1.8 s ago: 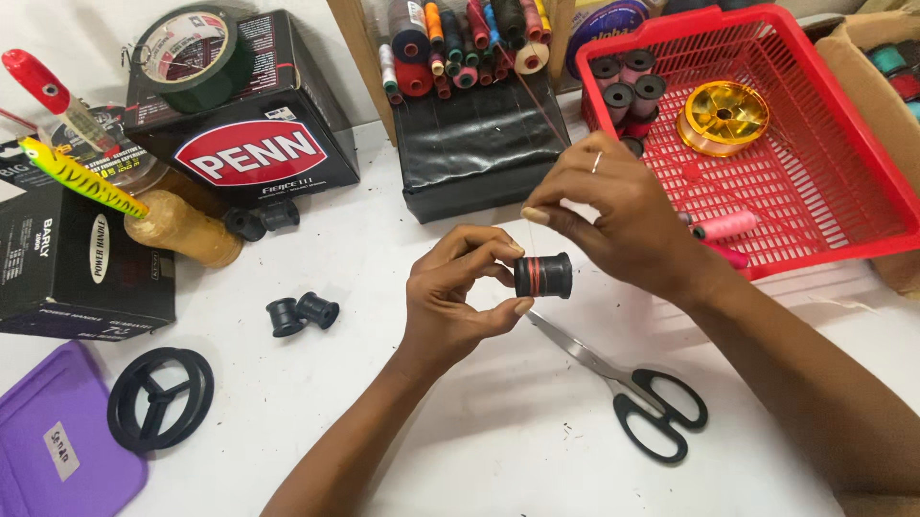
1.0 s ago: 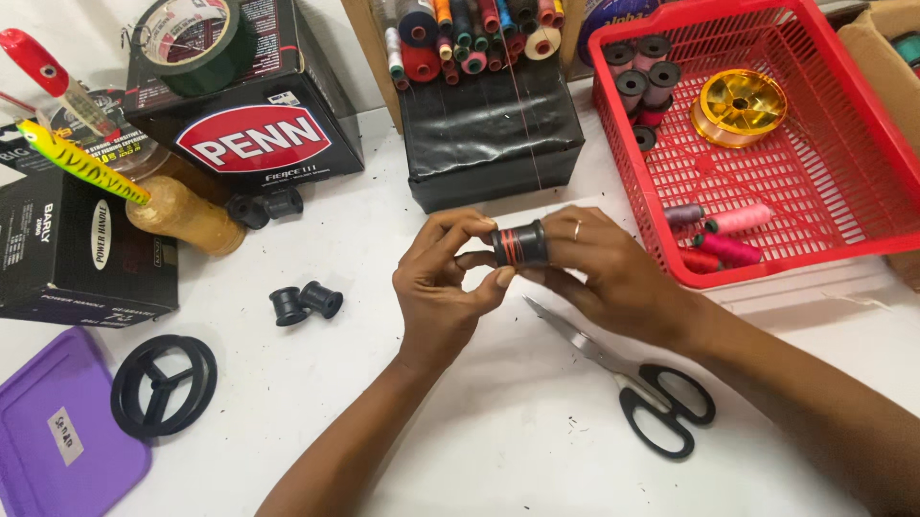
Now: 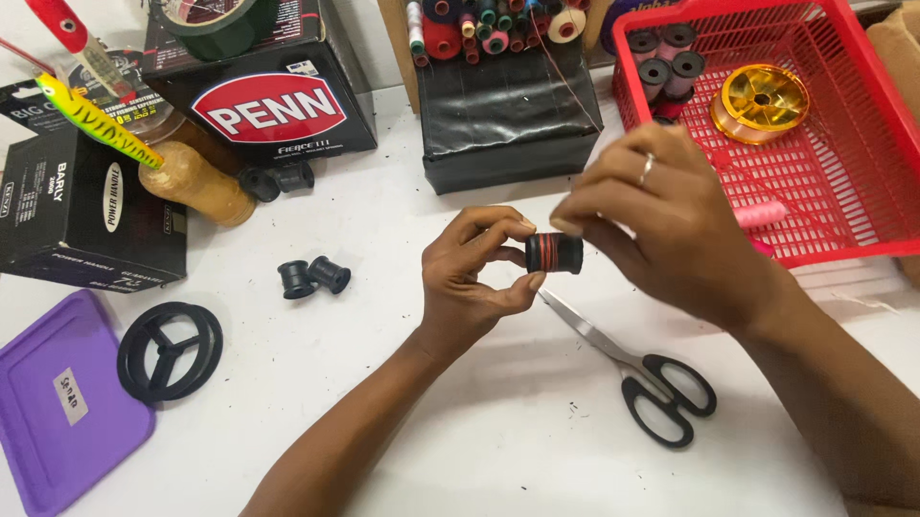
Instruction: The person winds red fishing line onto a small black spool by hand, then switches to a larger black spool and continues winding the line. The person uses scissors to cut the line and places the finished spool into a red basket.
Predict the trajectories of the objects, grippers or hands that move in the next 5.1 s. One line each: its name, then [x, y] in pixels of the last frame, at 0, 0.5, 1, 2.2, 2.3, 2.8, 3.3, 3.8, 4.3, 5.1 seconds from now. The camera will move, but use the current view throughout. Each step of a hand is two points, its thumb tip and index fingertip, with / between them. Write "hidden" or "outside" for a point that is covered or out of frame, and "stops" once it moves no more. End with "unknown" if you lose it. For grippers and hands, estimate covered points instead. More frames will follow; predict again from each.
small black spool with red line: [553, 253] [538, 242] [536, 236] [526, 228] [537, 234] [530, 229] [540, 244] [555, 260] [550, 253] [535, 239]
strand of red fishing line: [553, 224] [549, 264] [542, 295] [541, 285] [555, 294] [540, 275] [549, 220] [558, 210] [572, 236] [542, 189]
left hand: [545, 270]/[530, 231] [533, 257]/[514, 222] [525, 253]/[507, 218] [520, 250]/[501, 216] [527, 252]/[510, 218] [523, 252]/[503, 216] [529, 262]/[513, 223] [545, 280]/[530, 236] [542, 270]/[525, 230] [523, 255]/[513, 221]
right hand: [552, 218]/[564, 218] [542, 258]/[562, 252] [550, 292]/[555, 290] [550, 292]/[550, 284] [561, 290]/[565, 286] [552, 280]/[556, 273] [553, 228]/[560, 230] [559, 205]/[569, 208] [572, 234]/[585, 228] [538, 185]/[553, 187]

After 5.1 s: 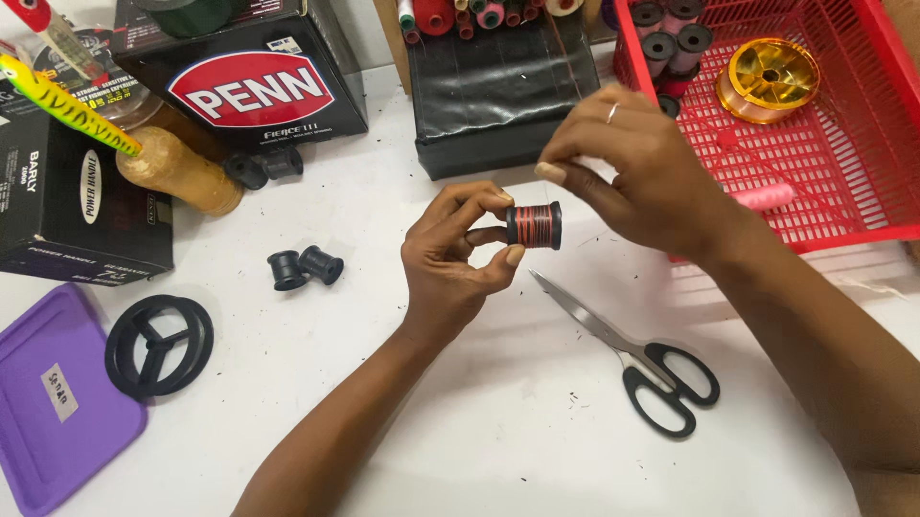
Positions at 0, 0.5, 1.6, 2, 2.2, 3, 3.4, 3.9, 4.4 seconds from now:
small black spool with red line: [533, 225] [535, 224] [534, 221] [530, 226] [543, 232] [542, 227] [524, 214] [555, 241] [558, 242]
strand of red fishing line: [540, 172] [545, 194] [557, 271] [554, 249] [566, 247] [550, 248] [554, 233] [555, 188] [578, 281]
left hand: [520, 243]/[510, 206] [524, 241]/[510, 204] [525, 241]/[505, 205] [521, 245]/[499, 205] [533, 252]/[513, 213] [533, 245]/[516, 209] [513, 238]/[494, 201] [540, 247]/[529, 237] [539, 249]/[530, 248]
right hand: [536, 167]/[552, 169] [543, 189]/[557, 187] [559, 270]/[566, 261] [547, 245]/[547, 231] [565, 245]/[574, 245] [552, 244]/[563, 235] [543, 236]/[534, 224] [557, 183]/[566, 186] [578, 276]/[587, 272]

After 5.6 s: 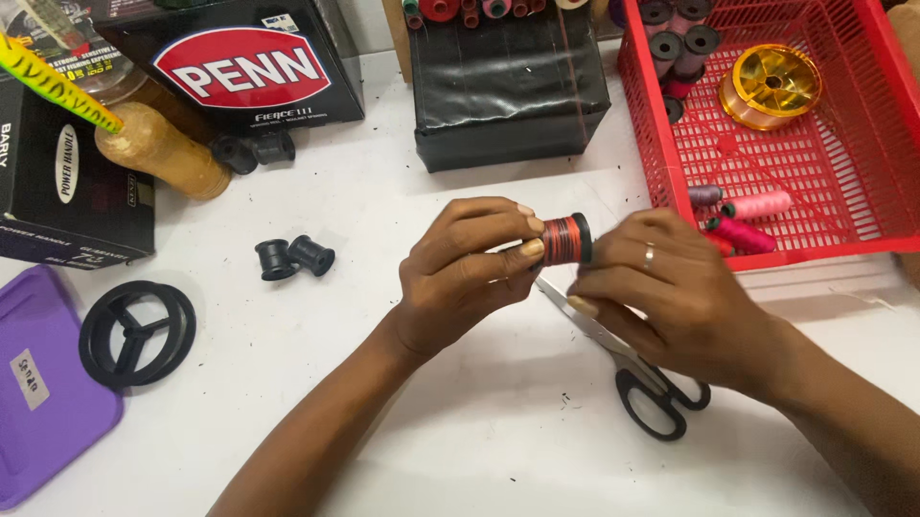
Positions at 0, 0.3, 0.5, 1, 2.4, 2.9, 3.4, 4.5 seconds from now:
small black spool with red line: [562, 240] [580, 260] [564, 241] [568, 248] [562, 247] [571, 252] [557, 228] [548, 215]
strand of red fishing line: [571, 294] [572, 214] [567, 209] [552, 202] [550, 212] [563, 197] [570, 242] [544, 248]
left hand: [544, 249]/[534, 249] [556, 269]/[551, 269] [544, 256]/[534, 250] [547, 258]/[535, 251] [546, 262]/[529, 226] [552, 271]/[539, 232] [546, 249]/[534, 213] [533, 241]/[519, 195]
right hand: [577, 291]/[581, 284] [570, 216]/[583, 212] [558, 255]/[551, 241] [557, 200]/[562, 203] [567, 213]/[561, 212] [565, 193]/[574, 196] [570, 238]/[584, 238] [561, 252]/[565, 253]

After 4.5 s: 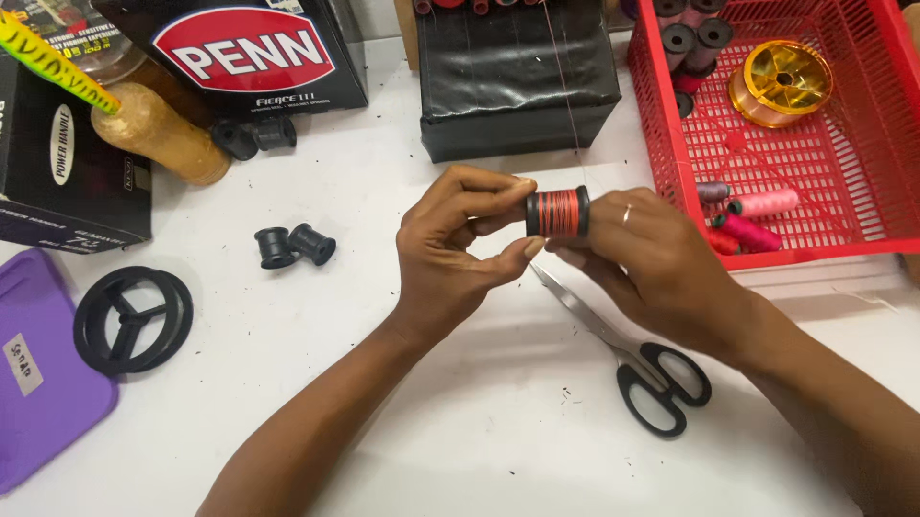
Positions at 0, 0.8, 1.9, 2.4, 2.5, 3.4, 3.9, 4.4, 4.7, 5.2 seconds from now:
small black spool with red line: [558, 213] [555, 206] [582, 237] [570, 222] [581, 231] [598, 256] [574, 217] [590, 238] [582, 219] [583, 227]
strand of red fishing line: [551, 246] [553, 270] [566, 192] [578, 291] [594, 268] [583, 213] [589, 293] [566, 205] [579, 285] [564, 190]
left hand: [541, 238]/[528, 191] [539, 231]/[525, 187] [565, 261]/[553, 214] [556, 247]/[540, 201] [565, 257]/[552, 209] [575, 276]/[568, 225] [556, 243]/[547, 193] [563, 262]/[558, 207] [559, 247]/[548, 196] [556, 253]/[549, 201]
right hand: [569, 250]/[572, 251] [560, 268]/[567, 269] [566, 179]/[581, 185] [585, 289]/[588, 286] [599, 261]/[606, 258] [585, 206]/[596, 211] [600, 291]/[601, 289] [572, 225]/[564, 224] [588, 284]/[592, 285] [573, 198]/[568, 195]

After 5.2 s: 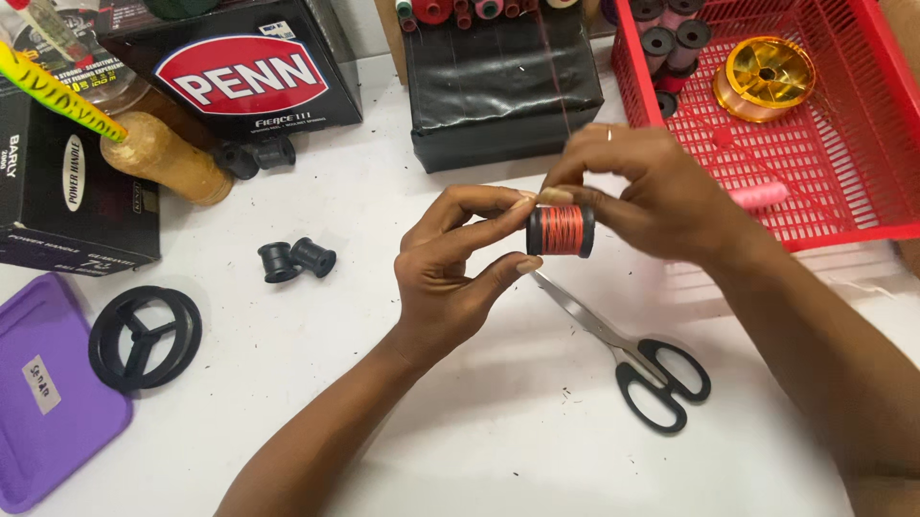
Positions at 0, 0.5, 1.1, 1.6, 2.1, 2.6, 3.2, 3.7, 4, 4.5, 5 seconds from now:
small black spool with red line: [561, 230] [567, 236] [558, 218] [561, 228] [565, 233] [540, 202] [562, 228] [554, 213] [568, 228] [568, 243] [549, 216]
strand of red fishing line: [545, 195] [565, 245] [560, 276] [549, 197] [554, 215] [533, 265] [539, 197] [556, 239] [539, 193] [554, 230] [541, 247]
left hand: [537, 256]/[526, 207] [551, 257]/[542, 212] [539, 245]/[527, 198] [533, 251]/[525, 199] [544, 251]/[531, 207] [522, 231]/[504, 186] [538, 253]/[527, 202] [540, 242]/[527, 197] [543, 253]/[532, 205] [550, 256]/[537, 207] [529, 244]/[514, 195]
right hand: [554, 202]/[548, 200] [566, 228]/[577, 235] [565, 270]/[570, 272] [551, 218]/[545, 213] [551, 207]/[569, 211] [539, 266]/[543, 259] [547, 207]/[540, 200] [556, 227]/[569, 235] [545, 192]/[544, 191] [550, 223]/[567, 223] [538, 250]/[547, 237]

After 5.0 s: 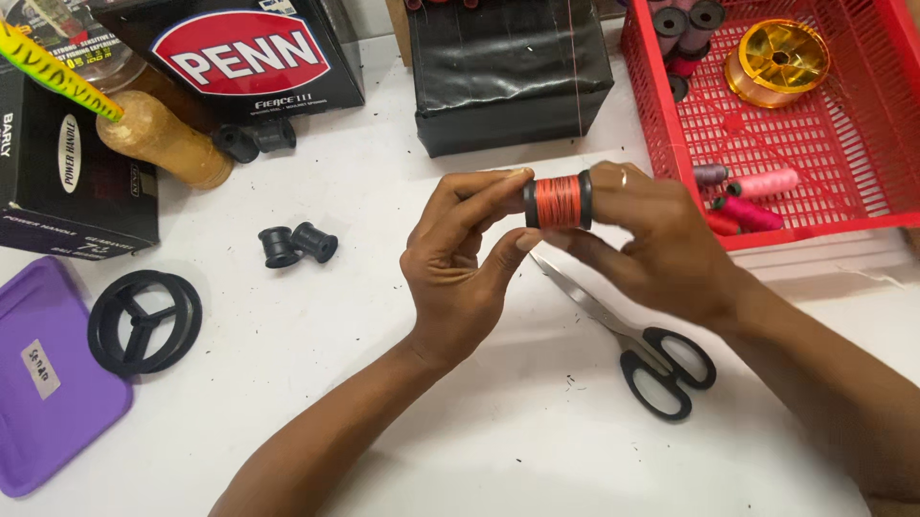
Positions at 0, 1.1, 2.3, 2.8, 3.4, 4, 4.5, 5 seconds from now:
small black spool with red line: [558, 201] [553, 184] [556, 210] [568, 200] [522, 167] [542, 183] stops
strand of red fishing line: [548, 234] [553, 237] [547, 160] [554, 147] [527, 228] [532, 154] [528, 156] [542, 210]
left hand: [537, 230]/[521, 180] [531, 211]/[514, 166] [535, 201]/[533, 194] [555, 222]/[545, 173] [499, 176]/[502, 158] [510, 190]/[514, 168] [517, 192]/[517, 170] [519, 188]/[518, 167]
right hand: [544, 237]/[554, 223] [557, 216]/[568, 235] [548, 167]/[558, 174] [555, 151]/[562, 168] [531, 224]/[542, 231] [551, 159]/[535, 153] [520, 153]/[544, 155] [546, 216]/[547, 202]

